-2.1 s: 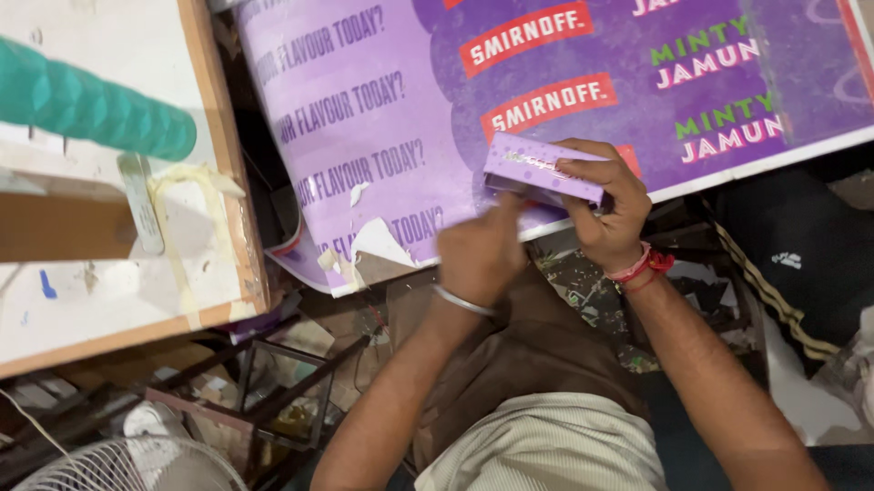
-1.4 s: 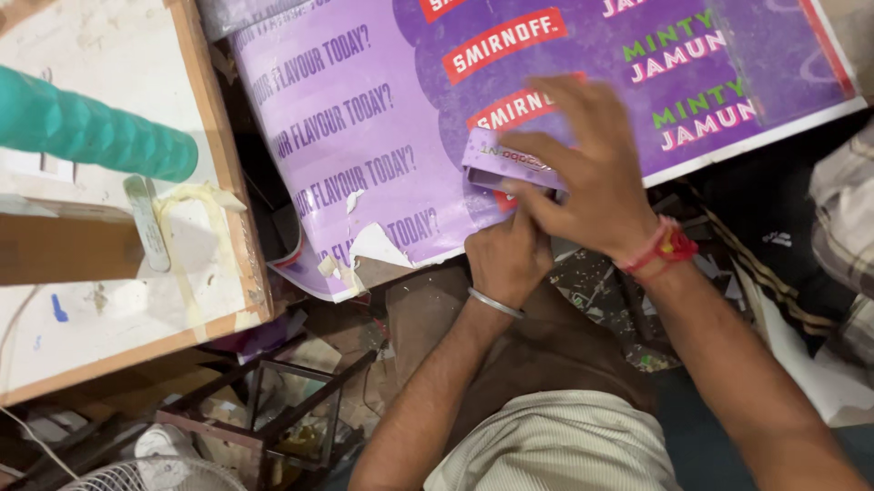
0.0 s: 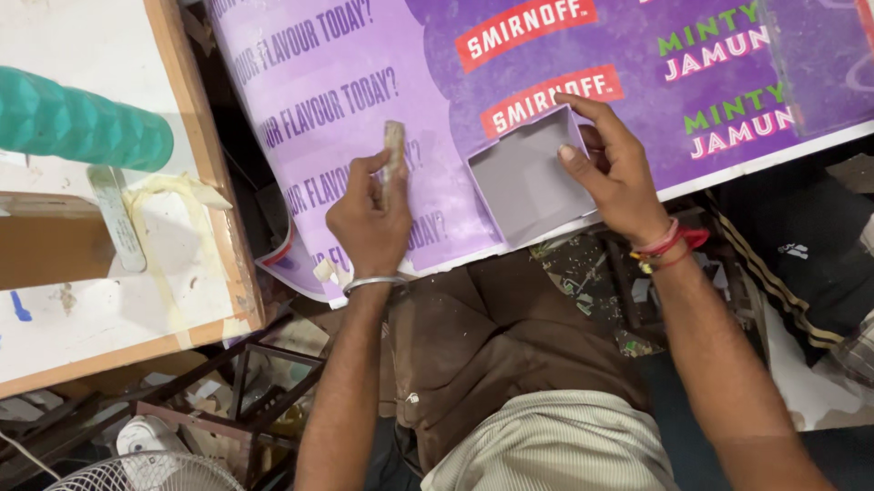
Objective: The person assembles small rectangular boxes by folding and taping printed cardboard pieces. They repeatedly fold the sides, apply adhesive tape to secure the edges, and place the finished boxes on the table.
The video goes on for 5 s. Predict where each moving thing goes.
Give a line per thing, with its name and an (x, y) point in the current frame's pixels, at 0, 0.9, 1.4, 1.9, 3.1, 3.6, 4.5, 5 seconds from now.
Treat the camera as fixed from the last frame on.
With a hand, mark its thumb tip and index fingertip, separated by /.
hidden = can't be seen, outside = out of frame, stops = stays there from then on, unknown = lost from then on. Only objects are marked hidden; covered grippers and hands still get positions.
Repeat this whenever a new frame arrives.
flat tape-wrapped creasing stick: (393, 157) (395, 143) (394, 142) (403, 148) (406, 148) (401, 155) (379, 171) (390, 174)
left hand: (396, 169)/(386, 159) (403, 158)/(387, 147) (401, 153)/(389, 143) (410, 158)/(396, 144) (414, 161)/(399, 144) (408, 170)/(396, 156) (388, 186)/(380, 170) (387, 183)/(385, 177)
right hand: (562, 153)/(564, 100) (462, 178)/(456, 125) (492, 152)/(490, 122) (501, 154)/(497, 134) (489, 166)/(488, 148) (484, 169)/(480, 152) (508, 153)/(508, 138) (493, 163)/(484, 154)

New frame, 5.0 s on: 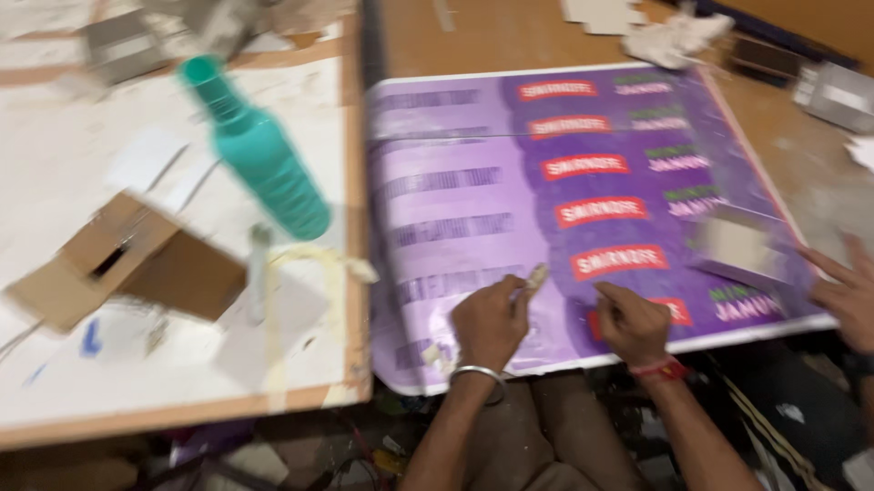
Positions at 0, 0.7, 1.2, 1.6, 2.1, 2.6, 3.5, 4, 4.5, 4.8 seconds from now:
small lilac cardboard box: (739, 245) (606, 237) (605, 283) (645, 302) (639, 302) (635, 297) (632, 300) (642, 295) (630, 285) (631, 278)
flat tape-wrapped creasing stick: (533, 284) (544, 276) (535, 270) (552, 276) (553, 287) (553, 287) (553, 287) (563, 296) stops
left hand: (529, 290)/(526, 285) (549, 283)/(531, 279) (537, 277)/(525, 256) (571, 315)/(584, 301) (573, 305)/(558, 272) (570, 296)/(569, 245) (573, 303)/(568, 252) (574, 292)/(558, 252) (561, 312)/(552, 289) (566, 312)/(559, 289)
right hand: (606, 292)/(602, 283) (620, 277)/(640, 254) (641, 287)/(635, 272) (627, 285)/(625, 253) (627, 282)/(619, 260) (629, 280)/(622, 260) (633, 281)/(629, 261) (638, 279)/(636, 259) (658, 302)/(661, 270) (655, 315)/(669, 304)

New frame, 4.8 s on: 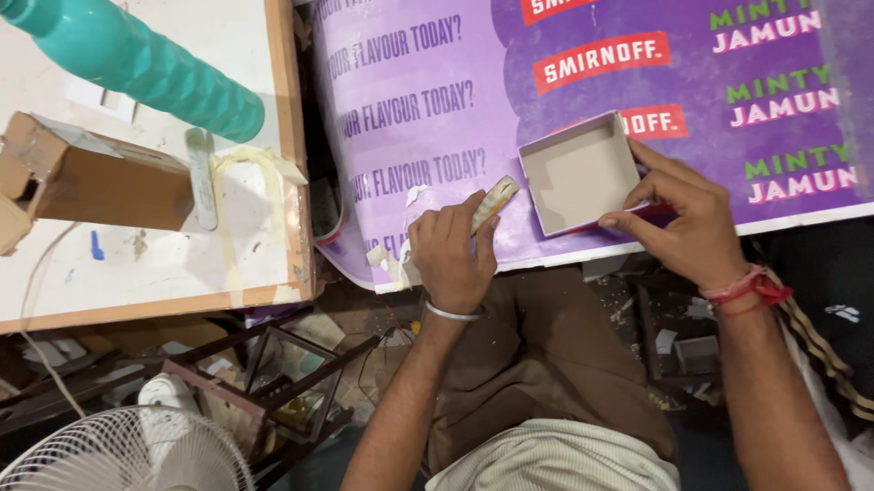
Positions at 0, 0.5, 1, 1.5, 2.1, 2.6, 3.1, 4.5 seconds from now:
small lilac cardboard box: (580, 175) (575, 196) (612, 189) (578, 214) (555, 221) (552, 231) (557, 228) (549, 225)
flat tape-wrapped creasing stick: (492, 205) (497, 206) (526, 226) (528, 221) (523, 218) (540, 231) (543, 236) (555, 272)
left hand: (491, 218)/(481, 191) (497, 220)/(487, 193) (521, 235)/(516, 207) (518, 235)/(521, 209) (524, 229)/(521, 199) (525, 243)/(536, 217) (531, 247)/(538, 225) (545, 284)/(538, 259)
right hand: (602, 220)/(626, 206) (545, 208)/(562, 128) (608, 164)/(643, 91) (581, 166)/(581, 108) (524, 215)/(517, 158) (534, 214)/(523, 179) (539, 209)/(526, 174) (530, 218)/(517, 186)

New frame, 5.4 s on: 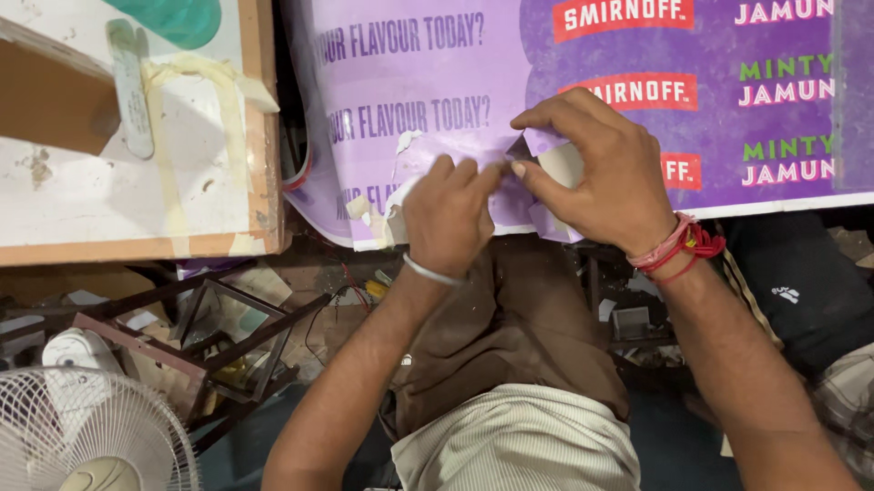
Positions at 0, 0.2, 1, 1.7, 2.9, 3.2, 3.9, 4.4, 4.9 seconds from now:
small lilac cardboard box: (553, 180) (550, 183) (551, 185) (570, 180) (555, 170) (553, 175) (549, 172) (581, 161) (588, 156)
flat tape-wrapped creasing stick: (505, 166) (506, 163) hidden hidden hidden hidden hidden (431, 141) (429, 139)
left hand: (485, 187)/(506, 165) (480, 193)/(499, 172) (495, 201)/(509, 191) (495, 190)/(516, 170) (539, 216)/(543, 214) (521, 207)/(522, 205) (501, 191)/(505, 181) (438, 159)/(421, 136) (435, 155)/(420, 132)
right hand: (524, 164)/(524, 125) (521, 168)/(519, 129) (522, 170)/(522, 129) (579, 208)/(603, 198) (566, 209)/(581, 186) (562, 211)/(580, 191) (558, 205)/(582, 186) (582, 201)/(613, 159) (632, 123)/(659, 88)

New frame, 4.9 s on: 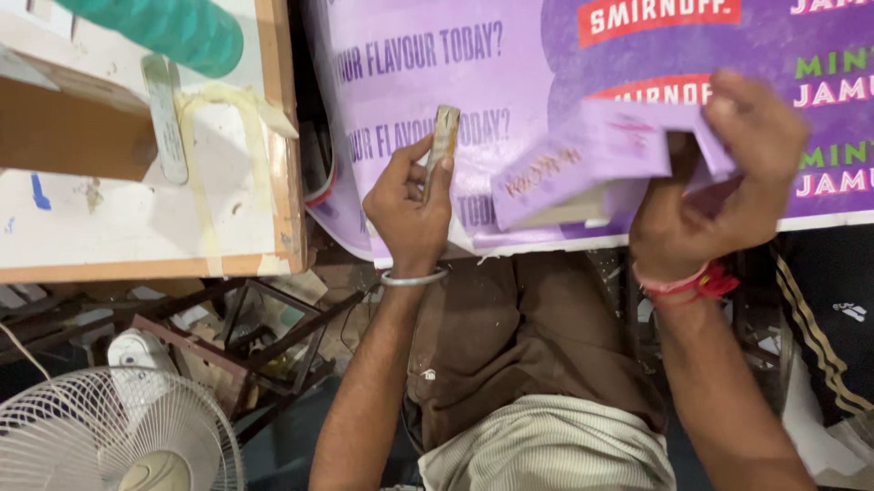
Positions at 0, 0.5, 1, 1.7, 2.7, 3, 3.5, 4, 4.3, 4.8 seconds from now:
small lilac cardboard box: (601, 164) (607, 199) (644, 214) (649, 187) (645, 200) (645, 198) (646, 197) (638, 193) (644, 193) (645, 191)
flat tape-wrapped creasing stick: (441, 143) (445, 143) (442, 148) (562, 214) (600, 236) (619, 257) (587, 218) (560, 183) (620, 242) (613, 235)
left hand: (448, 159)/(431, 136) (451, 159)/(435, 137) (448, 162)/(432, 140) (534, 231)/(541, 218) (574, 252)/(594, 228) (590, 265)/(621, 230) (577, 232)/(592, 201) (558, 215)/(568, 190) (611, 259)/(623, 233) (582, 250)/(603, 223)
right hand: (652, 125)/(679, 88) (670, 176)/(696, 177) (647, 209)/(755, 179) (653, 225)/(637, 195) (641, 231)/(636, 198) (638, 232)/(637, 199) (639, 227)/(637, 196) (637, 225)/(635, 195) (639, 220)/(639, 192) (641, 220)/(645, 190)

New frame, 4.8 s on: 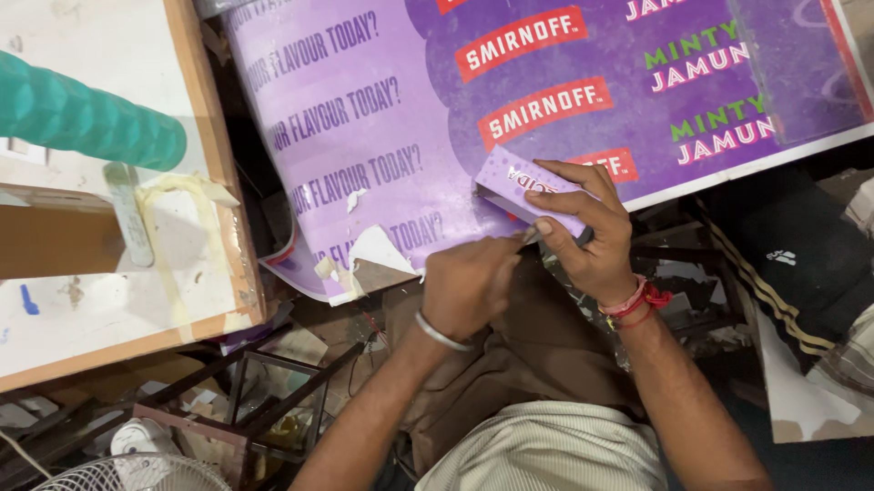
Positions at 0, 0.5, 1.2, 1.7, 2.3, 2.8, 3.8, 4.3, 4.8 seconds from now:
small lilac cardboard box: (533, 195) (523, 193) (412, 180) hidden hidden hidden hidden hidden hidden
flat tape-wrapped creasing stick: (527, 237) (380, 157) (347, 162) (359, 162) (366, 169) (380, 171) (393, 160) (399, 161) (399, 171)
left hand: (506, 255)/(515, 229) (383, 181)/(367, 154) (360, 182)/(323, 162) (363, 178)/(339, 161) (372, 183)/(355, 167) (385, 179)/(364, 165) (400, 176)/(384, 158) (404, 178)/(388, 161) (404, 181)/(388, 164)
right hand: (535, 219)/(533, 195) (536, 216)/(539, 184) (469, 174)/(459, 167) (468, 206)/(454, 201) (485, 220)/(466, 223) (479, 222)/(466, 223) (478, 223)/(468, 222) stops

